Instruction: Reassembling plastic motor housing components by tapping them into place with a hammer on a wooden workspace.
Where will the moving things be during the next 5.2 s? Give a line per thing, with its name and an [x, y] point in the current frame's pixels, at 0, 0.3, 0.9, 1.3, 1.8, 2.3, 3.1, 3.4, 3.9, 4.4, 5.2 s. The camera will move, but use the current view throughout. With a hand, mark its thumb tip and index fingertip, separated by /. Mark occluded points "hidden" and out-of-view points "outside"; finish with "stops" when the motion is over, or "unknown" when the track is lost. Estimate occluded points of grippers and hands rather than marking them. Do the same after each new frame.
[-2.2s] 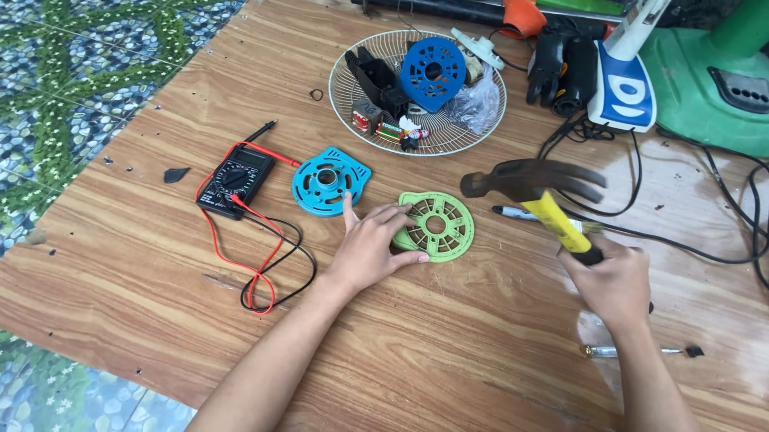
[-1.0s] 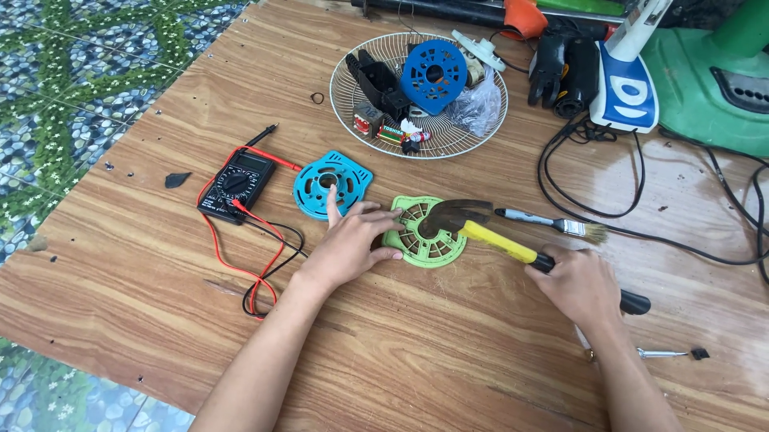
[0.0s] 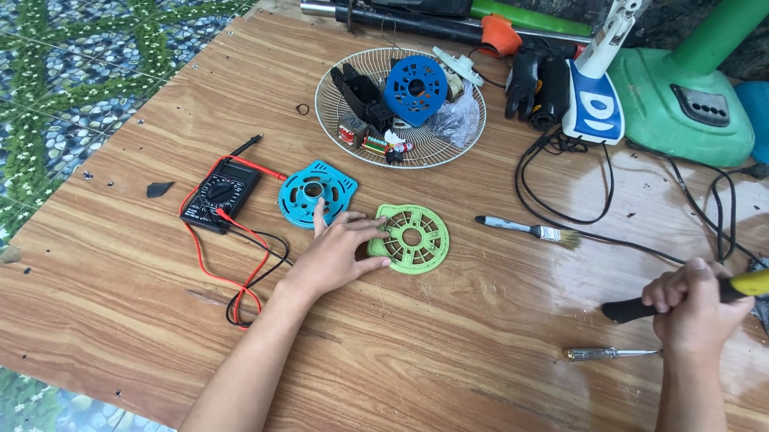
claw hammer with yellow and black handle: [747, 284] [677, 243] [491, 250] [484, 252] [576, 228] [753, 288] [658, 236] [536, 239] [487, 252] [484, 253] [746, 269]
right hand: [692, 262]/[690, 293] [621, 251]/[619, 271] [510, 275]/[525, 274] [506, 275]/[522, 275] [568, 255]/[579, 256] [698, 263]/[699, 291] [610, 250]/[610, 274] [542, 264]/[551, 263] [508, 277]/[527, 277] [506, 276]/[525, 276] [673, 255]/[685, 269]

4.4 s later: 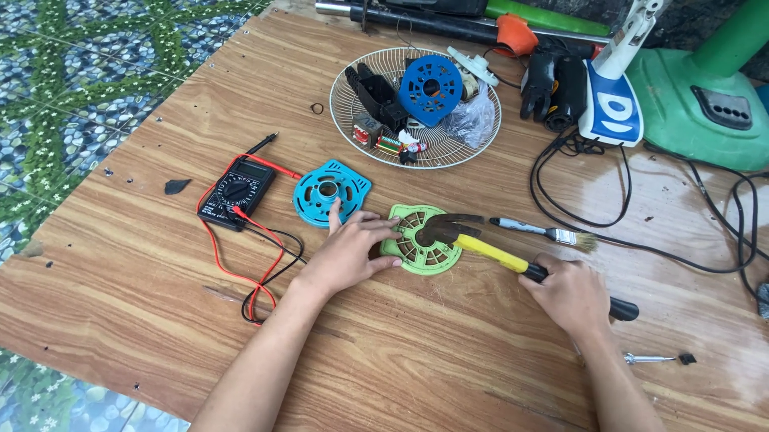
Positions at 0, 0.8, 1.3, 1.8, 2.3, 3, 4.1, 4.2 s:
claw hammer with yellow and black handle: [496, 254] [768, 275] outside [708, 242] [497, 252] [494, 256] outside outside
right hand: [519, 278]/[538, 278] [692, 259]/[704, 273] [738, 270]/[731, 296] [640, 250]/[644, 272] [519, 278]/[535, 275] [515, 277]/[532, 274] [713, 282]/[710, 308] [720, 284]/[712, 312]

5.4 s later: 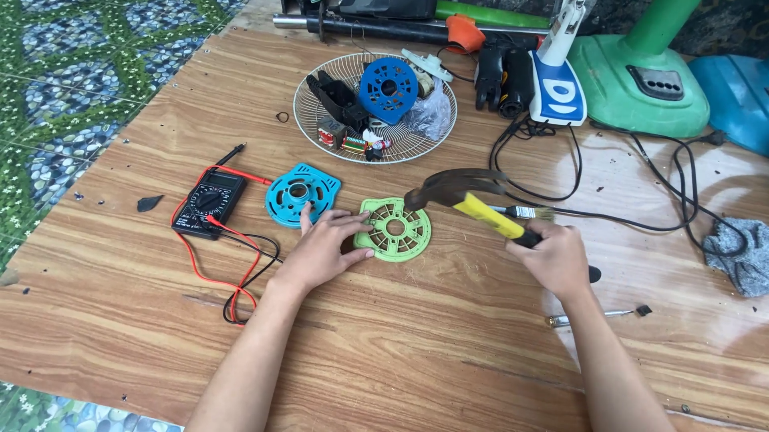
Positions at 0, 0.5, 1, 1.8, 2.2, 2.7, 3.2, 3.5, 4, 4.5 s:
claw hammer with yellow and black handle: [493, 217] [463, 232] [460, 240] [453, 242] [453, 245] [461, 237] [572, 208] [664, 213] [637, 208] [595, 214]
light green plastic motor cover: [394, 228] [395, 229] [396, 234] [397, 238] [397, 238] [397, 238] [397, 238] [381, 228] [370, 203] [347, 196]
dark blue plastic motor cover: [388, 89] [388, 89] [388, 89] [388, 89] [400, 94] [396, 127] [421, 217] [461, 262] [436, 241] [416, 239]
left hand: [369, 255]/[370, 234] [369, 255]/[370, 235] [375, 254]/[374, 236] [384, 137]/[381, 124] [387, 107]/[359, 77] [372, 152]/[379, 155] [399, 233]/[393, 218] [442, 241]/[436, 231] [445, 270]/[431, 210] [400, 281]/[405, 203]
right hand: [506, 241]/[524, 245] [488, 255]/[503, 251] [483, 260]/[497, 251] [487, 263]/[496, 253] [485, 261]/[495, 255] [491, 257]/[503, 248] [557, 234]/[569, 238] [610, 229]/[604, 251] [596, 223]/[593, 249] [568, 230]/[577, 251]

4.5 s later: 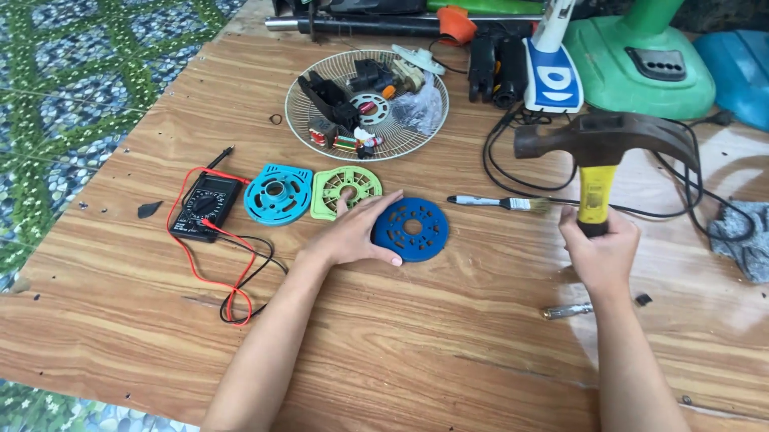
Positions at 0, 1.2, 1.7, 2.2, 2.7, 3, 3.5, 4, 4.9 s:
claw hammer with yellow and black handle: [595, 196] [477, 233] [477, 232] [504, 220] [678, 206] [688, 251] [692, 254] [596, 192] [480, 232]
right hand: [567, 213]/[577, 235] [504, 249]/[520, 242] [505, 249]/[522, 240] [525, 235]/[536, 229] [643, 205]/[649, 214] [712, 218]/[692, 232] [705, 218]/[689, 232] [577, 217]/[581, 221] [509, 252]/[521, 241]

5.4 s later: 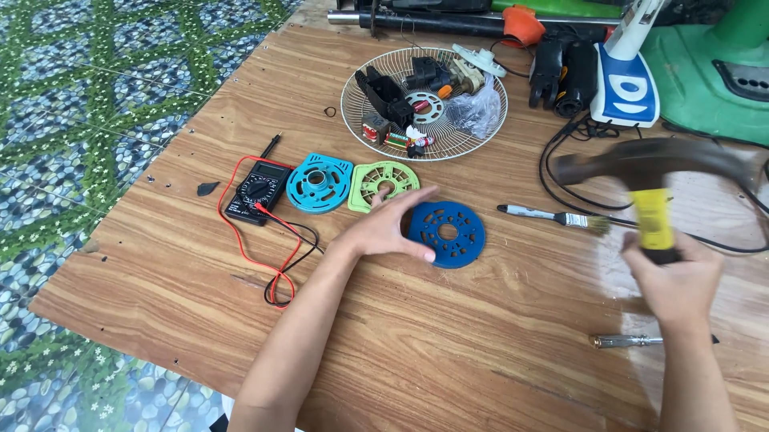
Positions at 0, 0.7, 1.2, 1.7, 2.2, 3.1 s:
claw hammer with yellow and black handle: [654, 221] [757, 292] outside [747, 225] [570, 223] [520, 245]
light green plastic motor cover: [384, 187] [384, 187] [384, 187] [384, 187] [384, 187] [384, 163]
turquoise plastic motor cover: [320, 182] [322, 177] [388, 193] [386, 193] [386, 195] [349, 135]
left hand: [430, 265]/[437, 187] [326, 180]/[304, 151] [392, 201]/[380, 155] [398, 208]/[368, 155] [392, 228]/[373, 160] [358, 156]/[318, 106]
right hand: [629, 239]/[637, 245] outside/[761, 277] [742, 246]/[741, 262] [679, 237]/[685, 255] [585, 256]/[594, 238] [551, 270]/[567, 257]

